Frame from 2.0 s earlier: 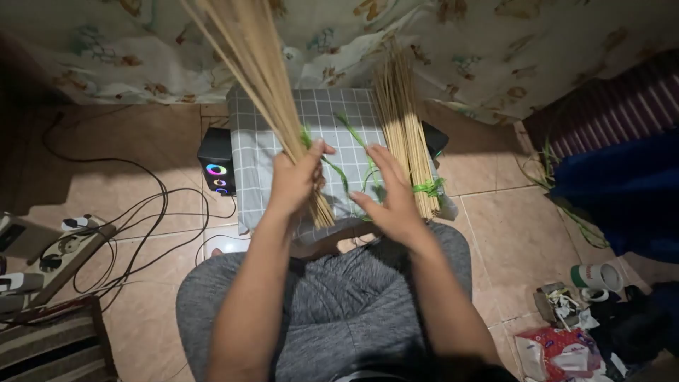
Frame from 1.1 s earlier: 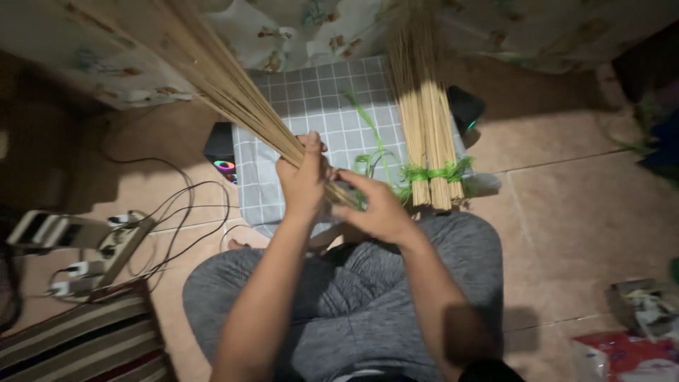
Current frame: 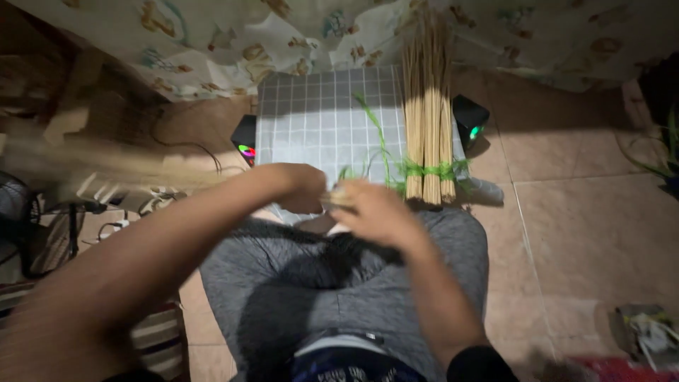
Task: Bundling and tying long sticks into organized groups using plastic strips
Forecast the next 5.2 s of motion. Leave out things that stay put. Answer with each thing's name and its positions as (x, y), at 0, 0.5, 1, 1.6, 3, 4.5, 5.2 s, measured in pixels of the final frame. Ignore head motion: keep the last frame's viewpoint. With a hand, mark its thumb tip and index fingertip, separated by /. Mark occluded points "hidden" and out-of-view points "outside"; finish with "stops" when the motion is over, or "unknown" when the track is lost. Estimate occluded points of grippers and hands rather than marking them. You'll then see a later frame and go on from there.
bundle of thin wooden sticks: (191, 177) (243, 256) (256, 254) (176, 198) (175, 211) (167, 217) (160, 233)
green plastic strip: (377, 164) (358, 156) (346, 172) (324, 210) (337, 233) (323, 240) (317, 202)
left hand: (308, 211)/(295, 211) (318, 230)/(312, 237) (328, 228)/(326, 224) (291, 172)/(292, 175) (305, 223)/(306, 226) (292, 223)/(290, 218) (278, 200)/(275, 205)
right hand: (339, 213)/(340, 194) (357, 171)/(348, 165) (339, 208)/(341, 194) (332, 246)/(332, 241) (340, 201)/(338, 200) (334, 211)/(335, 216) (340, 201)/(338, 195)

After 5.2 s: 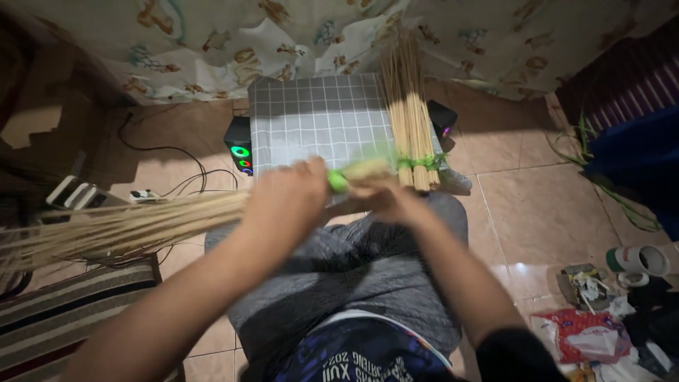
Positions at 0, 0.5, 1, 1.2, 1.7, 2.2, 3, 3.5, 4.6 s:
bundle of thin wooden sticks: (196, 213) (201, 222) (214, 232) (276, 231) (336, 222) (334, 205) (335, 202) (336, 202) (343, 194)
green plastic strip: (339, 180) (362, 206) (363, 211) (338, 178) (363, 150) (356, 136) (361, 138) (364, 140) (370, 133)
left hand: (311, 176)/(307, 182) (329, 201)/(324, 204) (340, 216)/(333, 206) (345, 189)/(329, 175) (351, 139)/(368, 159) (351, 131)/(351, 132) (361, 122)/(366, 113) (357, 127)/(357, 140) (368, 134)/(368, 127)
right hand: (357, 180)/(350, 176) (354, 168)/(347, 172) (358, 175)/(354, 182) (355, 204)/(353, 212) (371, 155)/(373, 167) (378, 134)/(364, 131) (354, 139)/(349, 147) (352, 145)/(353, 141) (372, 124)/(372, 124)

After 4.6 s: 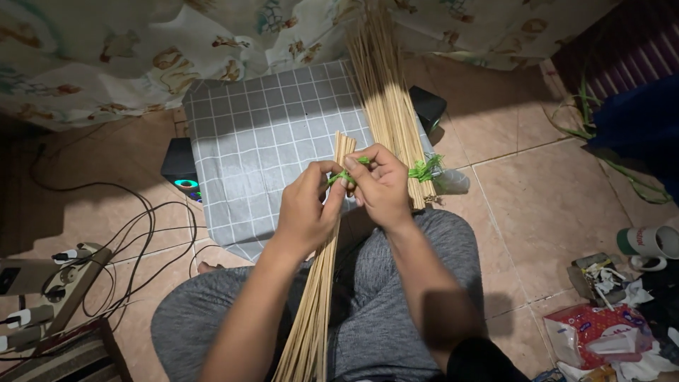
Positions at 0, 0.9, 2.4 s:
bundle of thin wooden sticks: (321, 265) (329, 311) (283, 299)
green plastic strip: (346, 175) (356, 204) (377, 188)
left hand: (344, 182)/(343, 173) (343, 211)/(347, 226) (340, 322)/(323, 292)
right hand: (348, 160)/(348, 157) (364, 198)/(370, 201) (467, 235)/(492, 197)

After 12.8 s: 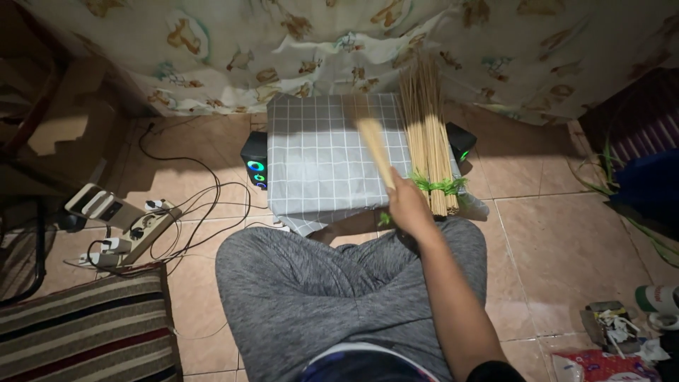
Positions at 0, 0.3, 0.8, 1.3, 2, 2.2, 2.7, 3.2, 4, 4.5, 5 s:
bundle of thin wooden sticks: (380, 157) (378, 158) (373, 161) (324, 180) (322, 158) (319, 166) (334, 170) (361, 141) (362, 139) (291, 157) (274, 156)
green plastic strip: (386, 219) (367, 220) (378, 224) (348, 252) hidden hidden hidden hidden (303, 128) (226, 139) (208, 150)
bunch of green-tied stick bundles: (429, 138) (429, 138) (429, 138) (429, 138) (428, 132) (432, 129) (468, 131) (499, 125) (526, 134) (500, 140) (486, 148)
right hand: (386, 192)/(387, 172) (376, 202)/(384, 189) (382, 197)/(384, 177) (347, 214)/(345, 186) (410, 177)/(445, 144) (419, 176)/(452, 140) (473, 178)/(483, 141) (496, 188)/(528, 141) (521, 213)/(552, 152) (503, 221)/(530, 158) (494, 227)/(518, 166)

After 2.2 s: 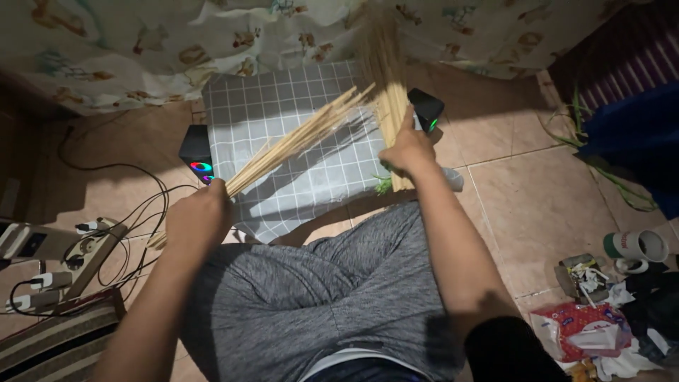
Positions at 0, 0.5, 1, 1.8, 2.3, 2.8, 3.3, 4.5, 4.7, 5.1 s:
bundle of thin wooden sticks: (267, 161) (286, 163) (312, 124) (312, 123) (234, 153) (214, 155) (183, 141) (226, 96) (221, 101) (210, 103)
green plastic strip: hidden hidden hidden (239, 120) (146, 145) (127, 161) (156, 215) (310, 179) (306, 176) (301, 169)
bunch of green-tied stick bundles: (389, 101) (429, 101) (462, 90) (492, 102) (464, 111) (450, 122) (399, 106) (369, 104) stops
left hand: (222, 202)/(216, 197) (237, 176)/(243, 173) (265, 139)/(265, 140) (275, 123)/(269, 124) (185, 157)/(180, 152) (170, 165)/(162, 165) (192, 162)/(189, 170) (280, 117)/(291, 115) (274, 113)/(285, 112) (257, 110)/(257, 104)
right hand: (382, 155)/(413, 110) (439, 155)/(446, 110) (464, 163)/(494, 105) (492, 191)/(521, 119) (474, 203)/(498, 129) (465, 210)/(486, 140) (398, 167)/(423, 106) (339, 167)/(327, 149) (323, 179)/(320, 162) (316, 185)/(319, 187)

